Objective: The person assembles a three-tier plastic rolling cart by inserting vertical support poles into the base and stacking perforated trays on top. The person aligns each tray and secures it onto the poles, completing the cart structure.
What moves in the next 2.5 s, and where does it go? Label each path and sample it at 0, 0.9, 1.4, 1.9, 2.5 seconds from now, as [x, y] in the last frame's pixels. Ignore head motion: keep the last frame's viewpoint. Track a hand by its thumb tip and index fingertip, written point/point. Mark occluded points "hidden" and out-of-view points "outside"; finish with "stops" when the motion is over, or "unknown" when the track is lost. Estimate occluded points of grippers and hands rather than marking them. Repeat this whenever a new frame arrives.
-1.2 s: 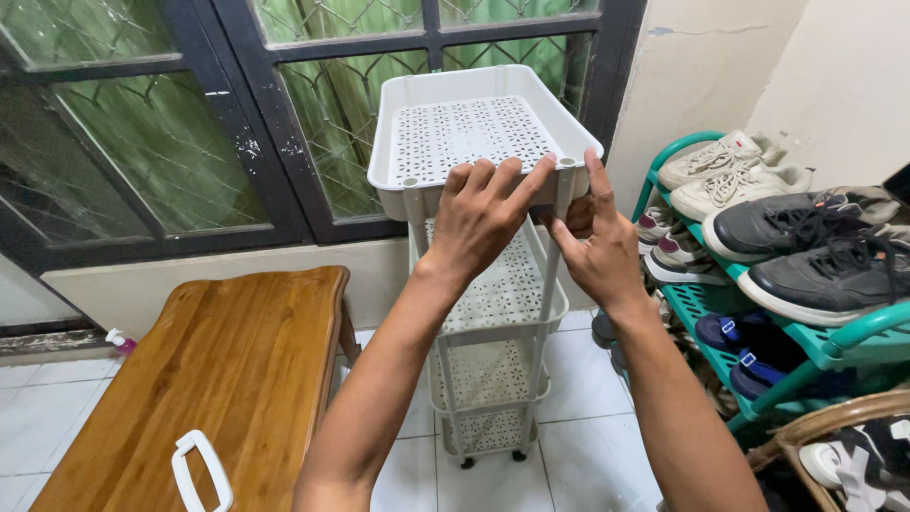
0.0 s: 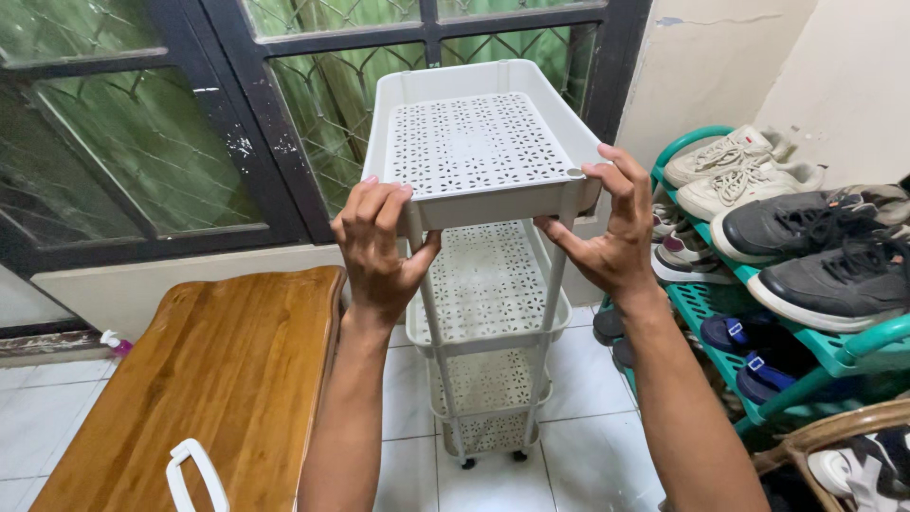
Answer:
left hand: [438, 228]/[408, 190] [439, 231]/[405, 194] [442, 231]/[408, 191] [441, 236]/[405, 192] [450, 336]/[442, 332]
right hand: [538, 222]/[593, 167] [546, 222]/[588, 169] [546, 217]/[592, 167] [552, 221]/[596, 165] [538, 326]/[547, 318]

